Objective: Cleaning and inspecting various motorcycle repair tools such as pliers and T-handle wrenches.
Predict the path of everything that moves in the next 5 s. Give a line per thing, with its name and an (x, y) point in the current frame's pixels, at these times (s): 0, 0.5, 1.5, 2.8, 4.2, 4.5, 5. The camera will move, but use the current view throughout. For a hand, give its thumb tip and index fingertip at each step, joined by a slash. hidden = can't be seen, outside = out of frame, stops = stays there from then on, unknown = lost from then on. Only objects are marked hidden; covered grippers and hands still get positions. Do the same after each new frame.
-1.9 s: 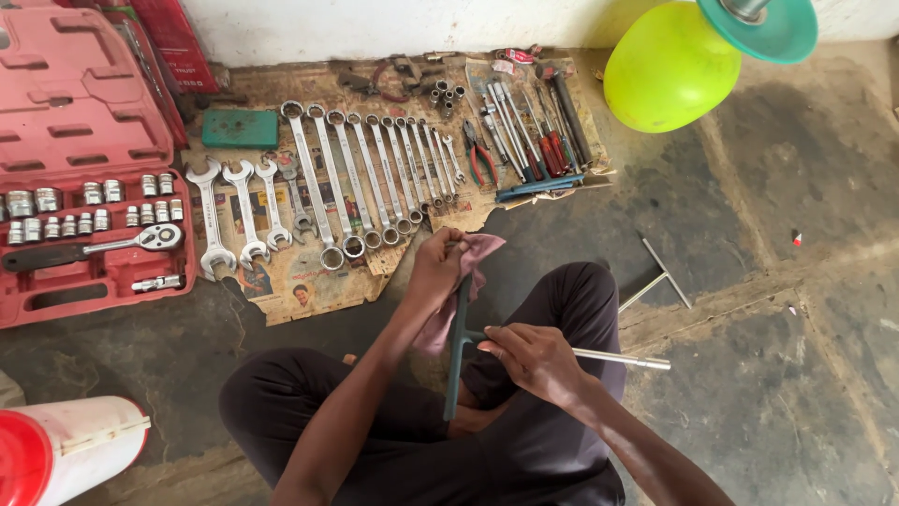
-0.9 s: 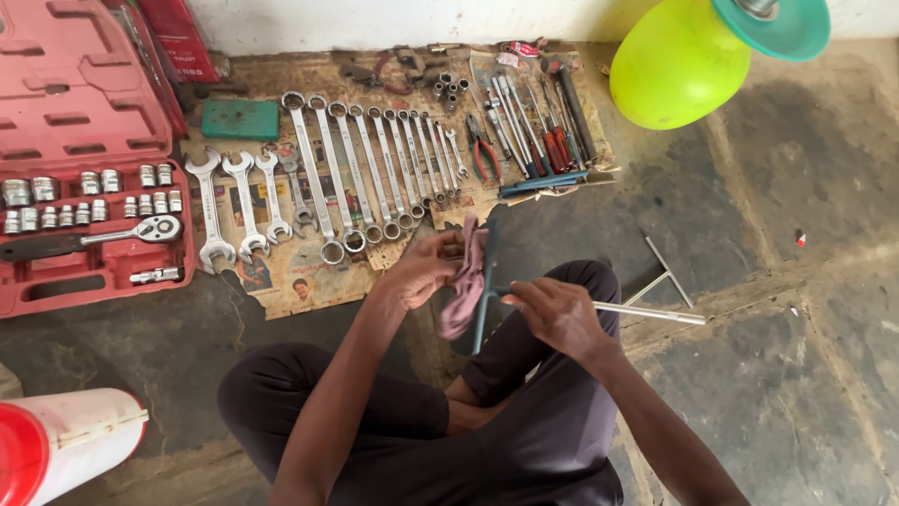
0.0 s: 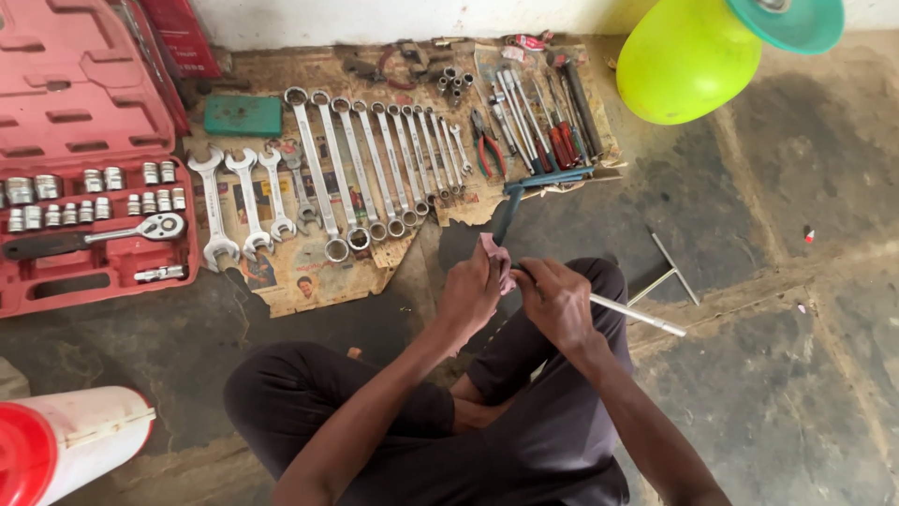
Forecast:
T-handle wrench with teal grip: (559, 288) (595, 270) (568, 292) (420, 245) (501, 301) (492, 300) (613, 277)
pink cleaning cloth: (494, 263) (509, 265) (482, 289) (413, 223) (458, 303) (457, 313) (499, 281)
left hand: (499, 256)/(498, 260) (509, 272)/(515, 254) (482, 256)/(500, 260) (387, 190)/(409, 216) (513, 305)/(511, 300) (529, 296)/(524, 295) (504, 295)/(491, 285)
right hand: (517, 273)/(524, 266) (557, 248)/(566, 245) (527, 270)/(538, 262) (478, 271)/(481, 245) (511, 270)/(522, 247) (526, 272)/(526, 260) (686, 235)/(680, 235)

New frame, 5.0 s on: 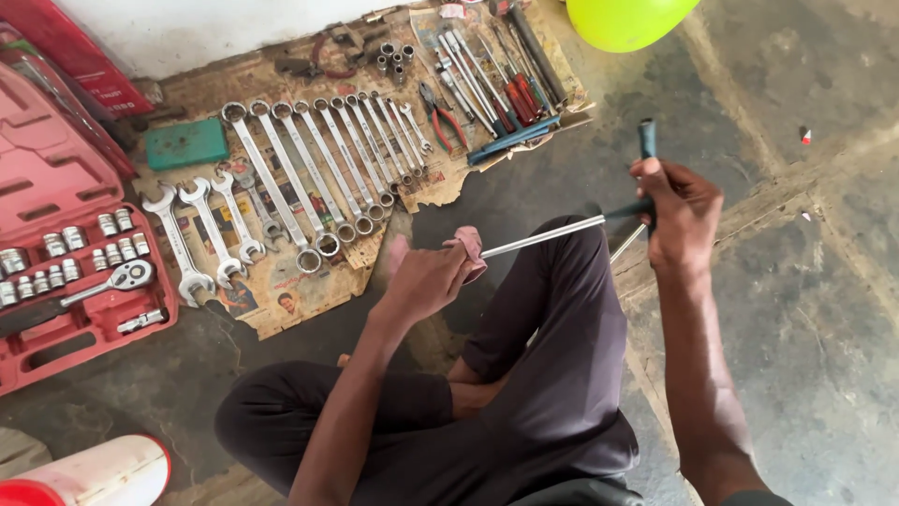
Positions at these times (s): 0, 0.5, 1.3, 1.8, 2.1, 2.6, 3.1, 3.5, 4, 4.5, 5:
T-handle wrench with teal grip: (576, 226) (579, 222) (611, 214) (586, 141) (526, 97) (496, 95) (496, 97) (492, 100) stops
pink cleaning cloth: (464, 250) (444, 239) (404, 266) (418, 259) (415, 247) (417, 238) (420, 241) (423, 237) (424, 242) (423, 241) (427, 254)
left hand: (470, 264)/(456, 256) (442, 254)/(451, 257) (404, 238)/(419, 242) (419, 239)/(428, 247) (414, 231)/(423, 242) (420, 231)/(428, 243) (422, 234)/(431, 243) (424, 232)/(431, 242) (430, 243)/(423, 256) stops
right hand: (645, 167)/(640, 168) (669, 162)/(653, 170) (697, 179)/(686, 181) (666, 136)/(652, 141) (586, 110)/(570, 118) (557, 114)/(543, 114) (539, 117)/(536, 115) (524, 126)/(523, 124) (526, 133)/(522, 133) (567, 116)/(566, 122) (619, 247)/(629, 256)

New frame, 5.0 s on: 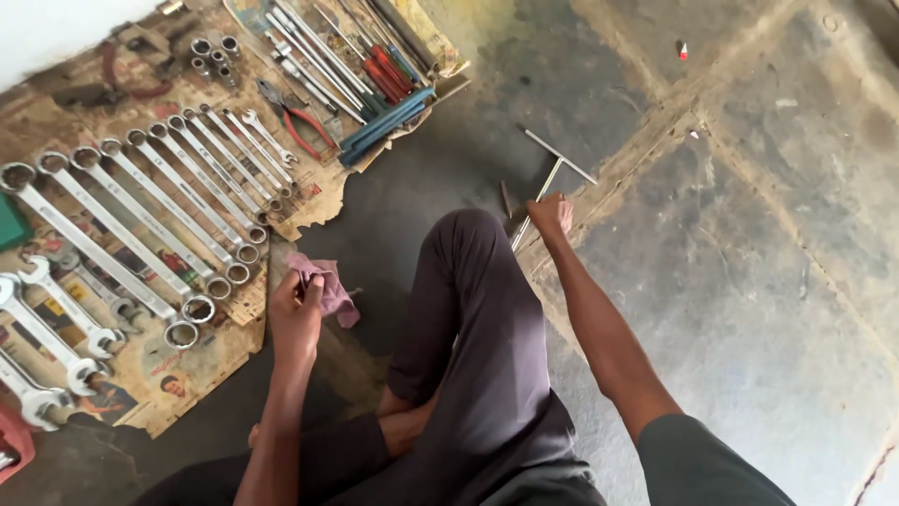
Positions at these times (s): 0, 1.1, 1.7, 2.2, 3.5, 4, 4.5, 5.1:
all-steel T-handle wrench: (538, 201) (398, 275) (404, 336) (434, 294) (413, 272) (406, 265) (317, 320) (256, 362)
pink cleaning cloth: (324, 287) (333, 281) (347, 284) (356, 287) (333, 314) (363, 284) (271, 283) (197, 298)
left hand: (321, 280)/(323, 283) (334, 280)/(342, 281) (319, 268)/(326, 254) (360, 287)/(367, 283) (343, 303)/(349, 310) (361, 290)/(379, 301) (298, 287)/(289, 262) (162, 302)/(184, 290)
right hand: (531, 200)/(543, 206) (424, 266)/(417, 253) (430, 323)/(420, 312) (452, 287)/(448, 276) (434, 271)/(436, 259) (418, 258)/(418, 247) (352, 328)/(341, 303) (356, 373)/(347, 353)

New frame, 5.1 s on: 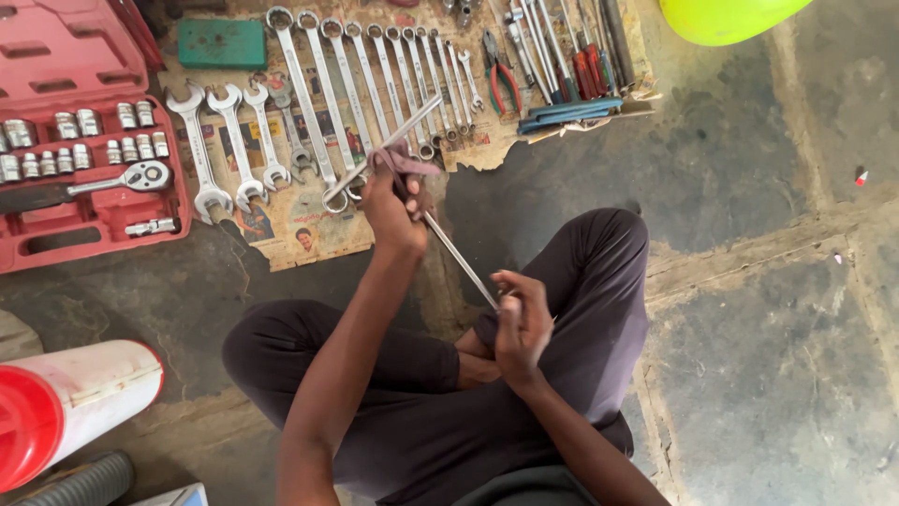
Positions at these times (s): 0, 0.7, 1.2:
all-steel T-handle wrench: (441, 236) (484, 148) (565, 181)
pink cleaning cloth: (403, 166) (498, 222) (528, 241)
left hand: (377, 154)/(399, 153) (508, 217)/(519, 227) (529, 249)/(534, 265)
right hand: (498, 295)/(493, 276) (566, 198)/(554, 161) (629, 110)/(603, 109)

